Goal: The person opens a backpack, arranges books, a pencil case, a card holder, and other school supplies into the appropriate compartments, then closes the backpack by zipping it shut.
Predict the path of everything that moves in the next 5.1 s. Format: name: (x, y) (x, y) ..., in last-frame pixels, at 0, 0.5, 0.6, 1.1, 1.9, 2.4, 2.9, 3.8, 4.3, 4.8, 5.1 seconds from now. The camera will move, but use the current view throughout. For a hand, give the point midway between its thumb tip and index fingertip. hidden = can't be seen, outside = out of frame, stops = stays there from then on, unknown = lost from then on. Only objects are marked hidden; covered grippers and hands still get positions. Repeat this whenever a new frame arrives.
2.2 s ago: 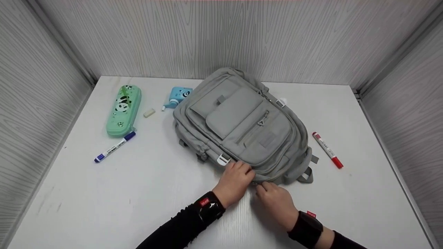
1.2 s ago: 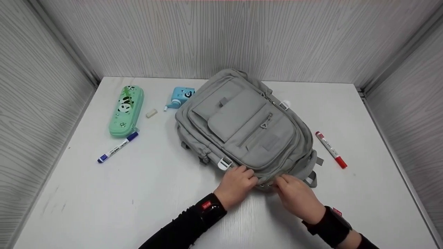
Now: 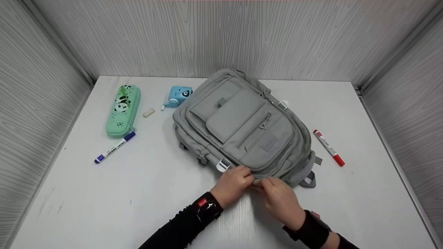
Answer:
gray backpack: (243, 129) (243, 129) (243, 129) (243, 128) (241, 130) (239, 133) (235, 134) (235, 134) (234, 135) (232, 138) (231, 139)
left hand: (247, 177) (247, 172) (248, 172) (251, 173) (240, 180) (220, 179) (199, 176) (261, 179) (257, 183) (248, 190) (246, 193)
right hand: (258, 184) (275, 181) (272, 182) (265, 187) (295, 174) (308, 163) (307, 158) (300, 164) (296, 160) (291, 142) (288, 132)

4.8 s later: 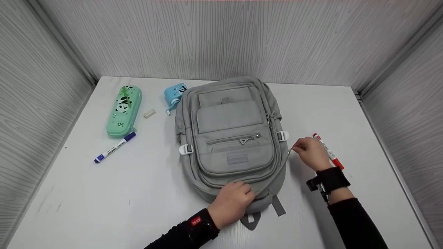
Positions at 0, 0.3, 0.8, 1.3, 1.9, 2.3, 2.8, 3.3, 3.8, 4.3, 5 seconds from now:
right hand: (290, 145) (287, 135) (287, 129) (286, 124) (284, 131) (286, 129) (268, 121) (270, 124) (273, 128) (278, 159) (275, 168)

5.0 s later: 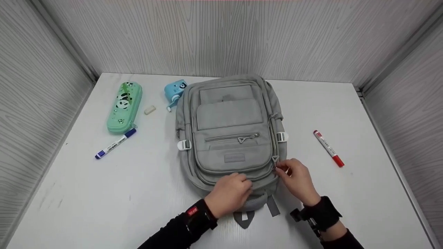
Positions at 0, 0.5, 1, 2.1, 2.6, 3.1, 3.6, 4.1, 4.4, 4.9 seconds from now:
gray backpack: (230, 138) (231, 138) (231, 138) (231, 139) (231, 139) (233, 137) (237, 135) stops
left hand: (248, 185) (276, 163) (276, 165) (216, 181) (191, 180) (195, 182) (222, 185) (237, 184) (234, 181) (209, 164)
right hand: (274, 165) (281, 159) (281, 152) (282, 155) (283, 155) (287, 149) (272, 153) (245, 176) (248, 172) (248, 173)

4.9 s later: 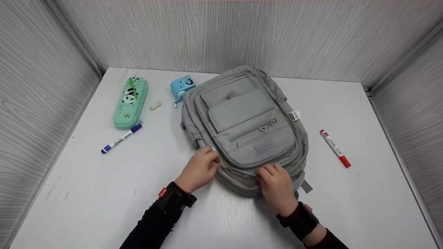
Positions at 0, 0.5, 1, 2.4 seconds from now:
left hand: (215, 161) (198, 132) (190, 125) unknown

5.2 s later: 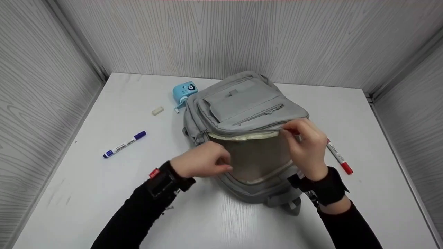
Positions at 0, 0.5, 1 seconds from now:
left hand: (225, 163) (171, 113) unknown

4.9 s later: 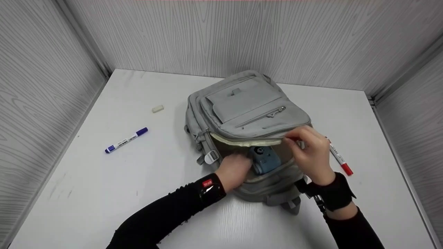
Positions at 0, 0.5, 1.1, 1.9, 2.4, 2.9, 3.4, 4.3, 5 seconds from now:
left hand: (241, 163) (202, 138) (202, 131) (213, 155) (235, 184) (261, 194) (260, 192) (249, 178) (240, 178)
right hand: (281, 133) (277, 163) (270, 173) (270, 174) (269, 173) (268, 172) (269, 175) (258, 184) (289, 174)

